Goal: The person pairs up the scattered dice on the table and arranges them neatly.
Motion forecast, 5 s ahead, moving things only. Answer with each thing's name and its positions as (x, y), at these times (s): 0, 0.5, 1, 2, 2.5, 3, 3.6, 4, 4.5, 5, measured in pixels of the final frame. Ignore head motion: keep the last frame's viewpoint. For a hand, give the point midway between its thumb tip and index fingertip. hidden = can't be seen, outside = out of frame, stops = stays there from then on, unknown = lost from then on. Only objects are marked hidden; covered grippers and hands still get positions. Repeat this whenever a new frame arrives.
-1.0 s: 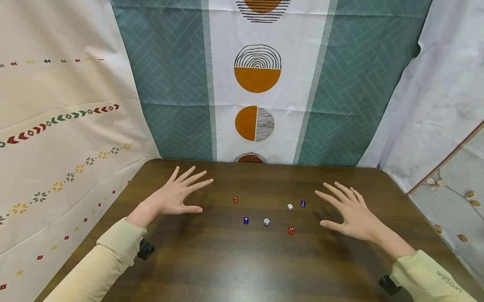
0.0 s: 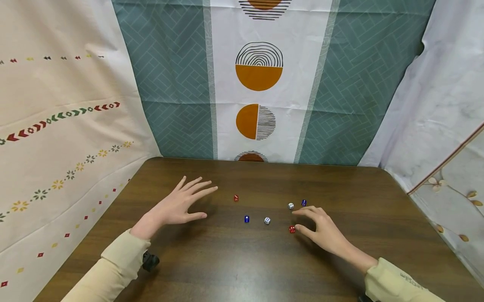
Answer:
red die: (292, 229) (292, 229) (292, 229) (284, 234) (280, 237) stops
left hand: (209, 203) (209, 205) (210, 205) (236, 218) (259, 235) (270, 241) stops
right hand: (292, 221) (289, 229) (289, 231) (281, 237) (277, 238) stops

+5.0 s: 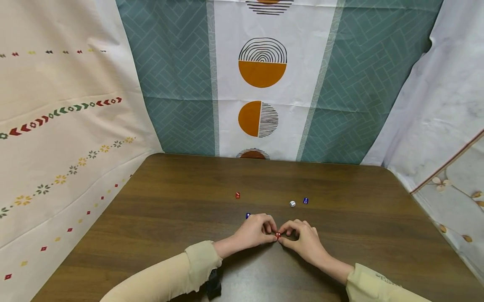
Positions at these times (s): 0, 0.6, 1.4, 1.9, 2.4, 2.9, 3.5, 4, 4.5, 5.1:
red die: (237, 195) (237, 195) (237, 195) (236, 196) (241, 208) (256, 228) (265, 233) stops
left hand: (274, 236) (242, 191) (235, 197) (233, 198) (239, 211) (254, 231) (263, 236) stops

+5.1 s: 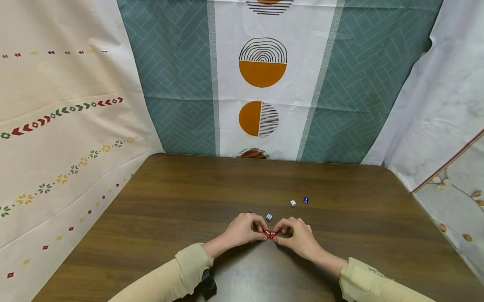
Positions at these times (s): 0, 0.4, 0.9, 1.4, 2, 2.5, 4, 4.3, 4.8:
left hand: (265, 236) (260, 225) (265, 215) (267, 217) (266, 219) (264, 223) stops
right hand: (271, 237) (271, 237) (271, 238) (271, 237) (271, 237) (271, 237) (276, 230) (286, 208) (292, 203)

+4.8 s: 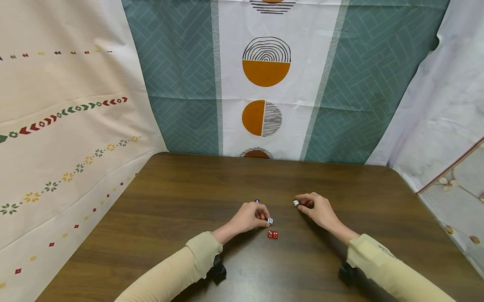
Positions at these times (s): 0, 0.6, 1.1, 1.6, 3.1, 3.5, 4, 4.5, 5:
white die: (296, 203) (296, 205) (289, 210) (283, 216) (276, 221) stops
right hand: (296, 203) (294, 207) (288, 213) (281, 220) (274, 224) stops

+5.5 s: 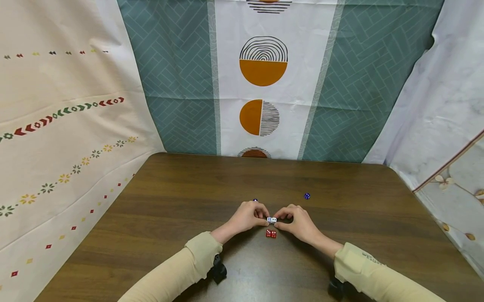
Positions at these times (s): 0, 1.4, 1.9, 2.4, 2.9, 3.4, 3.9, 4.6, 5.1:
blue die: (255, 200) (255, 200) (255, 201) (258, 202) (265, 205) (268, 208) stops
left hand: (267, 222) (257, 201) (253, 203) (256, 203) (262, 206) (266, 209) stops
right hand: (271, 223) (272, 223) (272, 223) (272, 223) (272, 223) (272, 223) (272, 222) (272, 223) (289, 200)

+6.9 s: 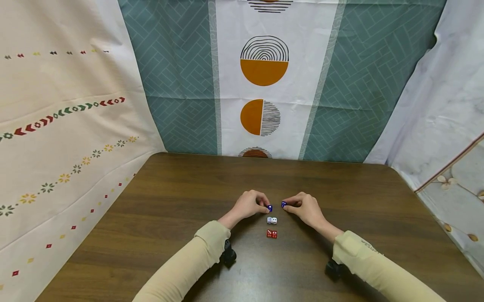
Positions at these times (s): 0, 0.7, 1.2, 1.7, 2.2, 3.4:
blue die: (284, 204) (274, 209) stops
right hand: (282, 205) (272, 209) stops

